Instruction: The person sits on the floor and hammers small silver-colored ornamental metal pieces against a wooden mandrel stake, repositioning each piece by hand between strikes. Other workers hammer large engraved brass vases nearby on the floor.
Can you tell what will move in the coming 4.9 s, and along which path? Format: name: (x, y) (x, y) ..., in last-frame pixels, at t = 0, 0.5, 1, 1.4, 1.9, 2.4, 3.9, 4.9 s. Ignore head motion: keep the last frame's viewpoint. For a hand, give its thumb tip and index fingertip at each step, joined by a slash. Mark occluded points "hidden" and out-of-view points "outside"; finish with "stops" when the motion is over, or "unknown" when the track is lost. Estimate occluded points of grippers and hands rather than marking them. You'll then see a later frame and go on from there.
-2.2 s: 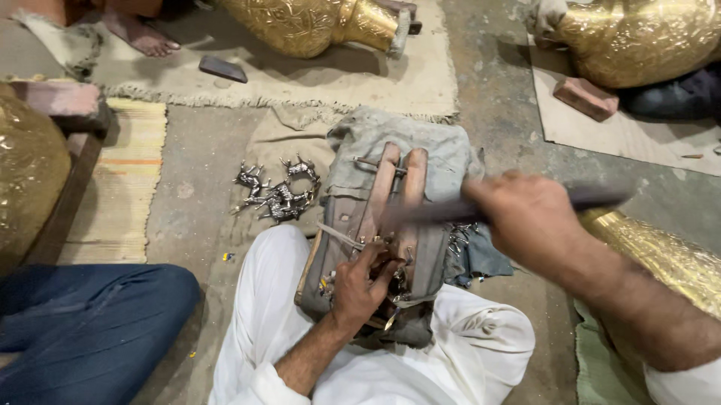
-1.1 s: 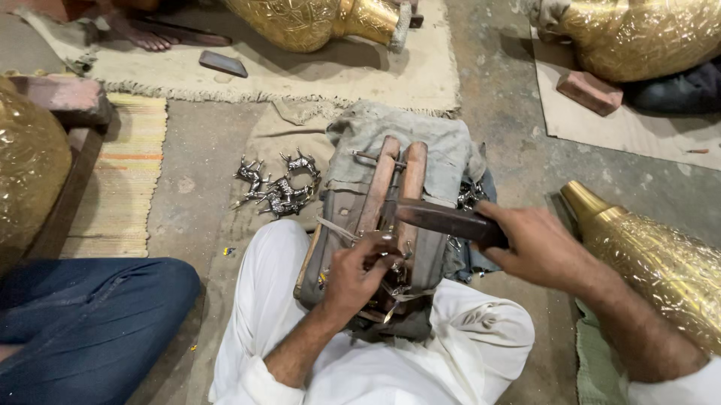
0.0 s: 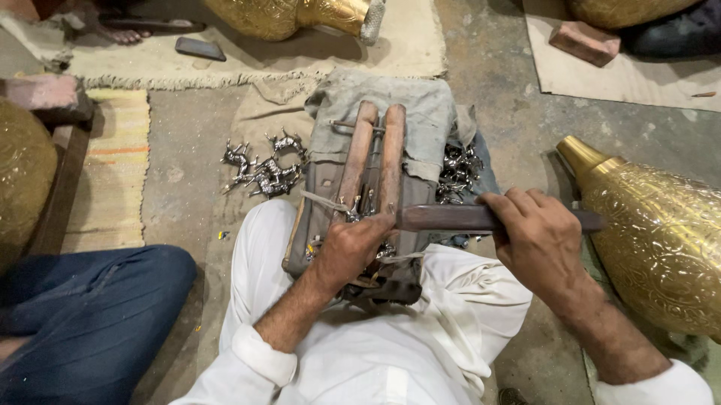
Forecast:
dark wooden mallet stick: (500, 219) (508, 225) (522, 226) (516, 221) (524, 233) (486, 257) (503, 203) (501, 219)
small metal chisel: (385, 228) (385, 224) (387, 225) (391, 224) (381, 219) (382, 216) (394, 220) (367, 207)
left hand: (393, 232)/(390, 218) (380, 228)/(388, 213) (386, 231)/(391, 213) (383, 233)/(390, 215) (383, 227)/(381, 213) (389, 231)/(386, 201) (395, 238)/(395, 212) (376, 223)/(373, 208)
right hand: (495, 217)/(484, 193) (496, 223)/(488, 197) (503, 223)/(496, 207) (507, 226)/(503, 200) (513, 245)/(503, 212) (465, 273)/(468, 256) (502, 216)/(494, 187) (505, 239)/(505, 204)

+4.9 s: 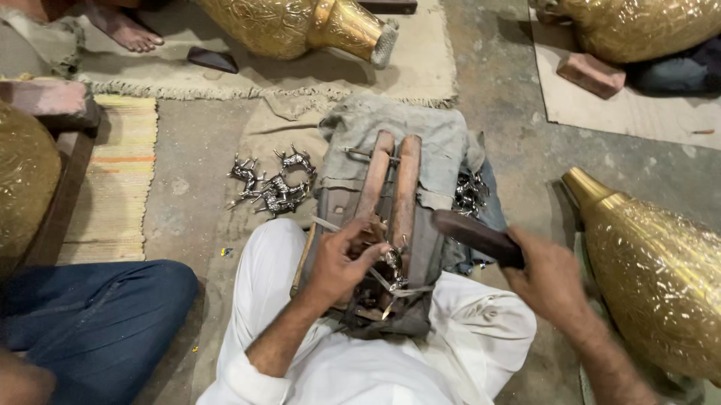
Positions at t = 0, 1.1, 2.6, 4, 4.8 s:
dark wooden mallet stick: (507, 250) hidden hidden (438, 313) (502, 262)
small metal chisel: (375, 233) (356, 228) hidden (354, 221) (412, 242)
silver deer figurine: (391, 262) (385, 252) (383, 252) (389, 283) (389, 283)
gray holding strap: (328, 225) (382, 272) (333, 225) stops
left hand: (383, 250)/(381, 234) (361, 239)/(362, 217) (325, 193)/(324, 191) (361, 237)/(360, 220) (414, 260)/(415, 235)
right hand: (510, 270)/(512, 235) (384, 302)/(403, 269) (391, 293)/(415, 265) (443, 258)/(431, 245) (487, 279)/(490, 262)

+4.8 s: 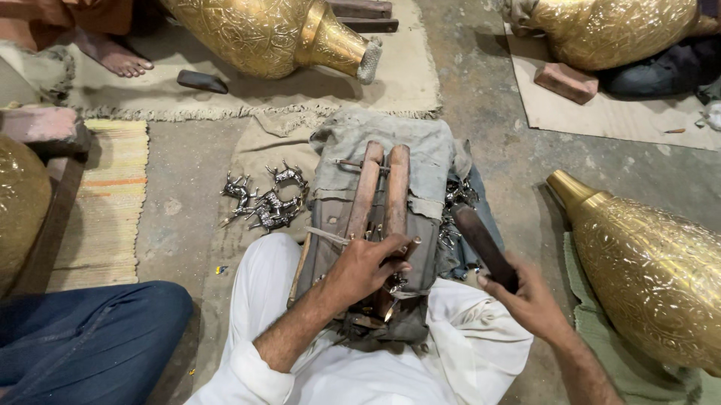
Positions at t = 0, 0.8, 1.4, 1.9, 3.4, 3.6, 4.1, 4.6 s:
dark wooden mallet stick: (496, 264) (525, 247) (529, 263) (532, 266) (531, 267) (528, 258) (530, 273) (527, 279)
small metal chisel: (407, 249) (411, 251) (415, 257) (417, 258) (410, 260) (411, 261) (412, 263) (416, 266)
left hand: (409, 267)/(409, 242) (411, 270)/(409, 244) (410, 273)/(412, 250) (411, 275)/(410, 256) (407, 272)/(413, 249) (405, 272)/(415, 250) (406, 277)/(415, 255) (404, 278)/(419, 258)
right hand: (482, 282)/(484, 265) (516, 261)/(518, 234) (524, 269)/(524, 242) (526, 273)/(528, 245) (520, 281)/(514, 241) (518, 274)/(515, 242) (520, 281)/(514, 248) (518, 286)/(519, 258)

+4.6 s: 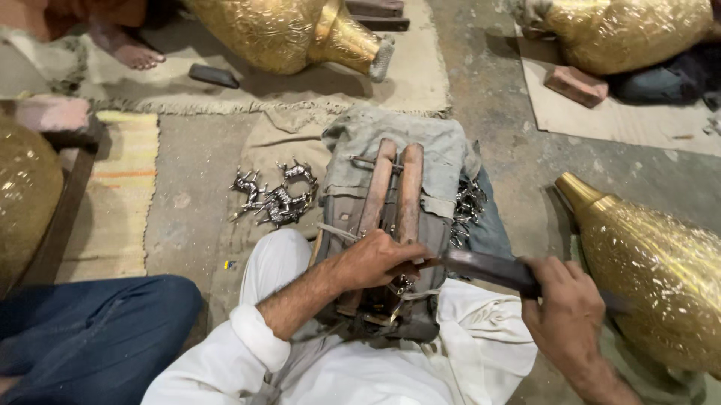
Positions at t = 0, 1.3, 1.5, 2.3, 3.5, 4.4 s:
dark wooden mallet stick: (537, 280) (531, 304) (533, 307) (494, 318) (508, 309) (514, 239)
small metal chisel: (426, 264) (424, 270) (426, 271) (422, 258) (405, 237) (412, 242)
left hand: (413, 276)/(429, 257) (402, 273)/(433, 264) (401, 274)/(434, 265) (414, 268)/(427, 250) (414, 255)/(416, 226) (414, 259)/(410, 237)
right hand: (528, 287)/(530, 259) (523, 311)/(523, 286) (524, 314)/(527, 289) (477, 319)/(474, 304) (484, 312)/(492, 296) (505, 255)/(501, 223)

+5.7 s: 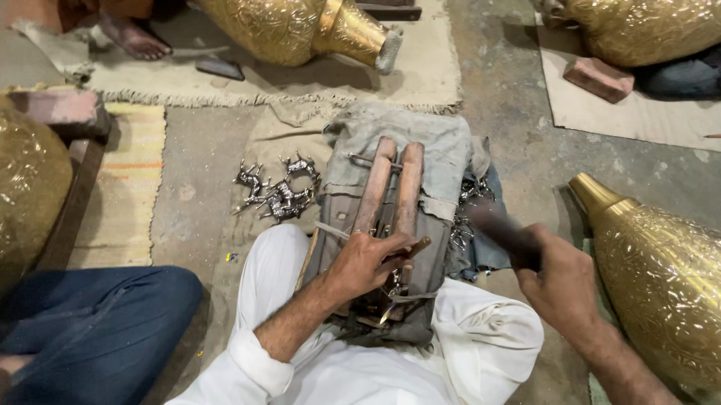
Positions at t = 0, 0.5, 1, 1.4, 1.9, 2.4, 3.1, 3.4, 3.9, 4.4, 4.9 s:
dark wooden mallet stick: (530, 250) (528, 242) (527, 260) (506, 269) (519, 254) (524, 263) (521, 266) (530, 264) (507, 280) (473, 334) (485, 305)
small metal chisel: (415, 249) (414, 245) (378, 231) (412, 250) (415, 252) (416, 256) (417, 256) (416, 254) (382, 227) (407, 240) (412, 241)
left hand: (410, 265)/(411, 242) (413, 263)/(411, 240) (390, 238)/(389, 221) (412, 270)/(414, 243) (413, 267)/(409, 248) (413, 269)/(413, 247) (410, 271)/(414, 248) (411, 268)/(413, 247) (394, 249)/(387, 223) (409, 260)/(405, 229) (412, 260)/(410, 229)
right hand: (519, 264)/(516, 238) (520, 258)/(517, 225) (514, 275)/(512, 240) (488, 283)/(492, 252) (516, 267)/(511, 234) (516, 266)/(514, 241) (517, 271)/(515, 249) (520, 268)/(525, 243) (488, 295)/(494, 272) (451, 331)/(454, 322) (463, 313)/(466, 297)

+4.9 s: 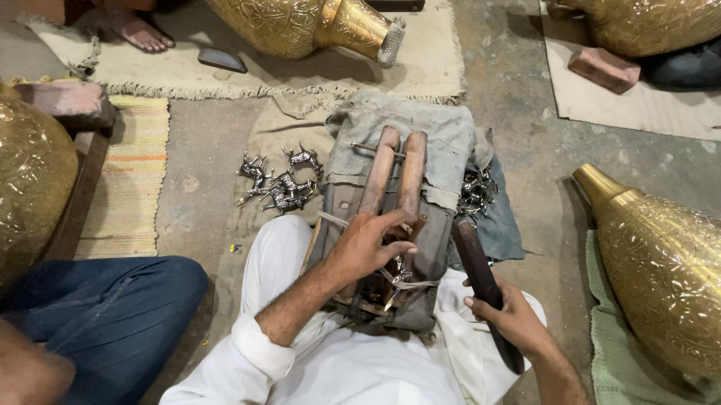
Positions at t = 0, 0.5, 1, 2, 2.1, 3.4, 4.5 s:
dark wooden mallet stick: (488, 296) (514, 247) (528, 244) (493, 318) (476, 336) hidden hidden
small metal chisel: (415, 231) (417, 229) (421, 233) (310, 214) (293, 220) hidden hidden
silver deer figurine: (400, 267) (400, 267) (400, 267) (400, 267) (400, 267) (397, 237) (385, 272)
gray holding strap: (333, 219) (333, 219) (333, 219) (333, 219) (333, 219) (372, 202) (395, 259)
left hand: (415, 250)/(413, 219) (419, 250)/(415, 222) (418, 255)/(416, 225) (324, 224)/(321, 211) (308, 218)/(311, 212) (332, 209)/(329, 195) (385, 224)/(385, 208)
right hand: (466, 304)/(470, 288) (498, 258)/(507, 228) (521, 257)/(524, 219) (477, 321)/(483, 303) (471, 330)/(478, 313) (445, 258)/(437, 257) (414, 295)/(420, 288)

